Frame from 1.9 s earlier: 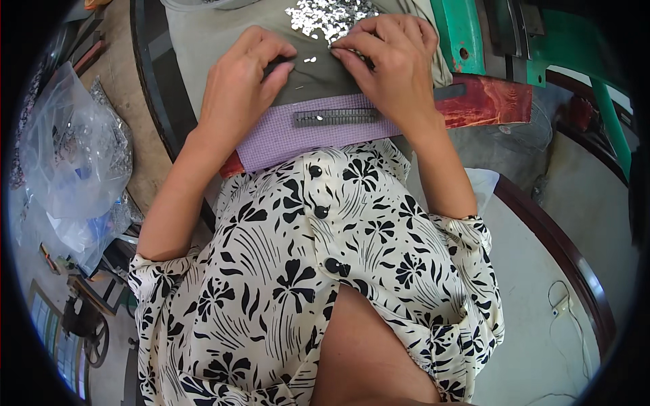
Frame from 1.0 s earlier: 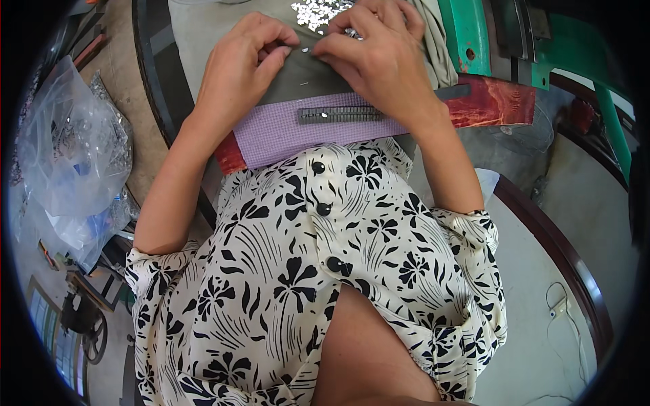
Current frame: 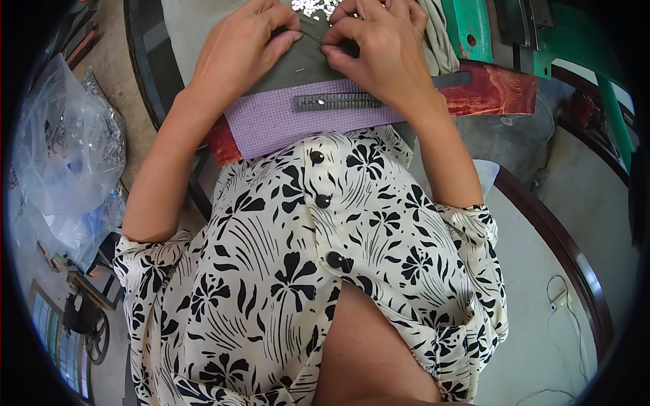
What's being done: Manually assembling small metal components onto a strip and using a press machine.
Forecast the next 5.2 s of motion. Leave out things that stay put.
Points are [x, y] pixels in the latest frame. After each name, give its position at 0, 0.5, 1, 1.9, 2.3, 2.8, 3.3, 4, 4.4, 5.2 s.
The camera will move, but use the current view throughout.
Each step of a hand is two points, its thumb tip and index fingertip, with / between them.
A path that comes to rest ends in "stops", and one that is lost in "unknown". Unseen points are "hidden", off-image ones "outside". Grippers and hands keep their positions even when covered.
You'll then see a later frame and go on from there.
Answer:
left hand: [287, 36]/[287, 27] [319, 107]/[318, 95] [319, 111]/[311, 99] [311, 108]/[309, 98] [312, 105]/[308, 98] [301, 55]/[303, 42] [305, 24]/[302, 15] [298, 21]/[289, 13] [299, 22]/[290, 15] [287, 27]/[281, 20]
right hand: [332, 50]/[343, 40] [345, 107]/[348, 97] [351, 55]/[353, 48] [349, 38]/[357, 31] [356, 105]/[351, 99] [346, 45]/[348, 37] [363, 53]/[361, 45] [354, 48]/[358, 40] [360, 64]/[364, 57] [362, 103]/[362, 96]

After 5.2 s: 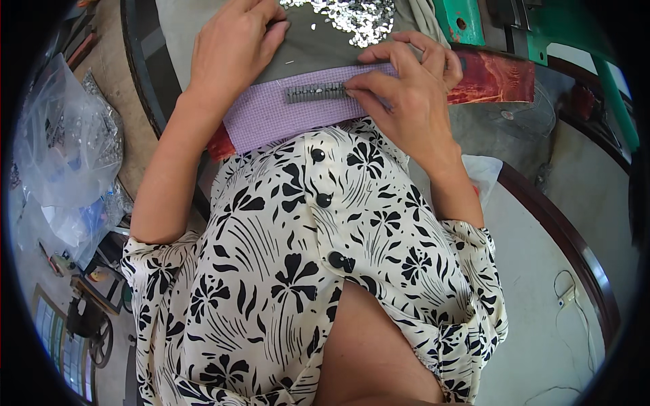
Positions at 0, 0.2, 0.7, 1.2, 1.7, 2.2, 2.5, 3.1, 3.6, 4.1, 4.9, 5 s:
slotted gray metal jig bar: [326, 91] [326, 91] [326, 91] [326, 91] [351, 91] [346, 90] [344, 90] [348, 90] [326, 91] stops
left hand: [278, 23]/[273, 16] [279, 22]/[272, 15] [259, 38]/[251, 32] [289, 80]/[284, 70] [334, 92]/[329, 86] [328, 98]/[323, 87] [326, 98]/[324, 89] [332, 97]/[328, 86] [310, 37]/[315, 28] [316, 32]/[319, 23] [307, 40]/[305, 32] [307, 42]/[304, 35]
right hand: [356, 93]/[356, 86] [336, 98]/[336, 89] [332, 95]/[333, 92] [321, 24]/[326, 19] [324, 29]/[330, 20] [364, 91]/[364, 83] [362, 96]/[360, 88] [363, 45]/[366, 45] [357, 35]/[365, 29] [366, 78]/[369, 72] [367, 96]/[368, 88] [365, 96]/[366, 90]

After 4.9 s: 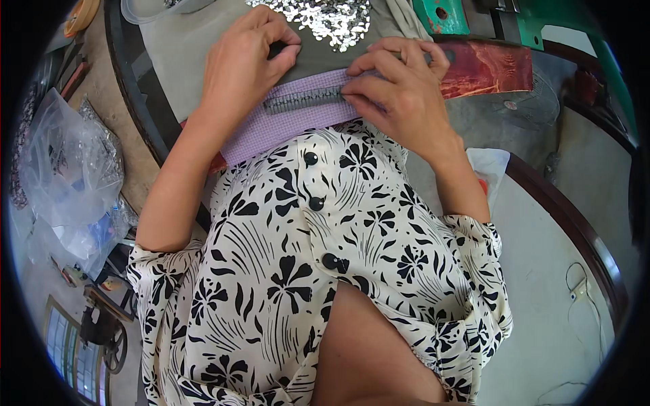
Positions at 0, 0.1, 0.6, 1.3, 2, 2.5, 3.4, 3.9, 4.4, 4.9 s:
slotted gray metal jig bar: [308, 98] [308, 98] [333, 94] [307, 97] [285, 103] [285, 103] [285, 103] [304, 99] [284, 76] [296, 76]
left hand: [287, 48]/[284, 41] [287, 51]/[284, 44] [337, 92]/[335, 86] [260, 107]/[253, 84] [265, 97]/[258, 92] [261, 98]/[252, 92] [252, 42]/[253, 31] [269, 124]/[264, 103] [254, 107]/[249, 84] [240, 75]/[237, 54]
right hand: [353, 99]/[352, 91] [350, 99]/[350, 93] [377, 94]/[376, 85] [359, 94]/[355, 86] [289, 81]/[294, 78] [287, 73]/[287, 70] [360, 36]/[355, 27] [351, 106]/[346, 85] [340, 72]/[338, 54] outside

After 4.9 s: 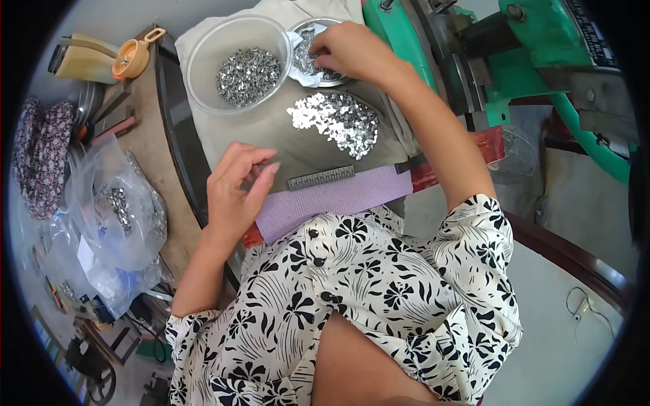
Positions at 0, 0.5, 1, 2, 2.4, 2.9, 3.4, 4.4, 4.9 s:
slotted gray metal jig bar: [321, 178] [321, 178] [321, 178] [321, 178] [321, 178] [321, 178] [321, 178] [294, 175] [288, 176]
left hand: [274, 169]/[273, 152] [255, 98]/[255, 82] [311, 40]/[303, 28] [310, 34]/[303, 34] [312, 31]/[314, 31] [299, 43]/[297, 42] [276, 174]/[272, 155] [280, 182]/[272, 167] [281, 182]/[272, 169]
right hand: [318, 62]/[313, 50] [307, 57]/[306, 51] [320, 36]/[320, 42] [323, 32]/[310, 43] [323, 22]/[316, 29] [317, 30]/[315, 35] [311, 136]/[311, 132] [284, 160]/[291, 158] [283, 165]/[287, 158]

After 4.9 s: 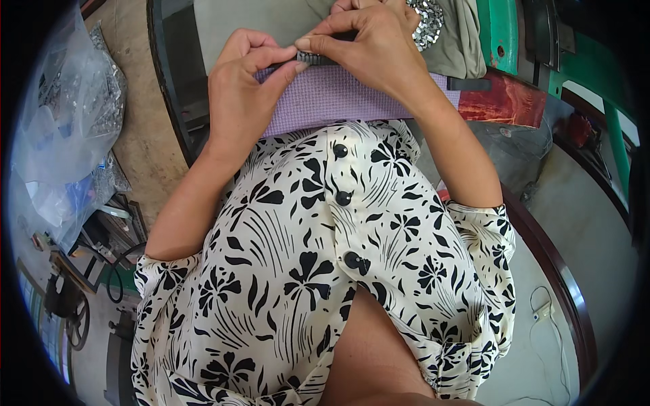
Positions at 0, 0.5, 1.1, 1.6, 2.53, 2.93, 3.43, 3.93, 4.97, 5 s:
right hand: [309, 46]/[317, 39] [308, 47]/[316, 40] [312, 45]/[317, 36] [327, 45]/[330, 41] [337, 49]/[343, 43] [342, 50]/[345, 45] [355, 53]/[360, 43] [365, 51]/[369, 42] [299, 44]/[303, 34] [301, 44]/[304, 35]

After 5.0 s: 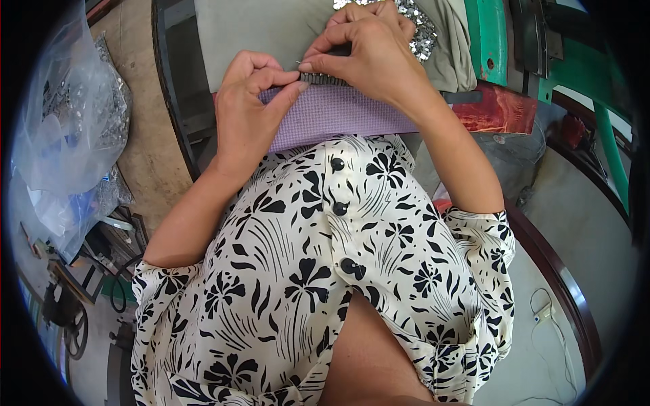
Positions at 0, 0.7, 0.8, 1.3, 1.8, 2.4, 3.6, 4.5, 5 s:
slotted gray metal jig bar: [333, 80] [339, 79] [339, 78] [336, 76] [336, 77] [337, 78] [341, 85] [344, 91] [346, 99]
flat dark metal strip: [460, 97] [460, 97] [460, 97] [460, 97] [460, 97] [405, 84] [346, 81] [351, 85] [352, 96]
left hand: [299, 87]/[292, 75] [296, 86]/[290, 65] [296, 86]/[289, 65] [290, 86]/[284, 64] [288, 86]/[283, 64] [288, 88]/[283, 67] [301, 75]/[284, 79] [304, 89]/[290, 82] [301, 105]/[300, 85]
right hand: [312, 67]/[314, 57] [328, 70]/[331, 64] [334, 69]/[338, 62] [372, 69]/[377, 60] [377, 78]/[381, 66] [406, 92]/[406, 80] [372, 92]/[378, 75] [383, 96]/[390, 80] [382, 107]/[389, 91]

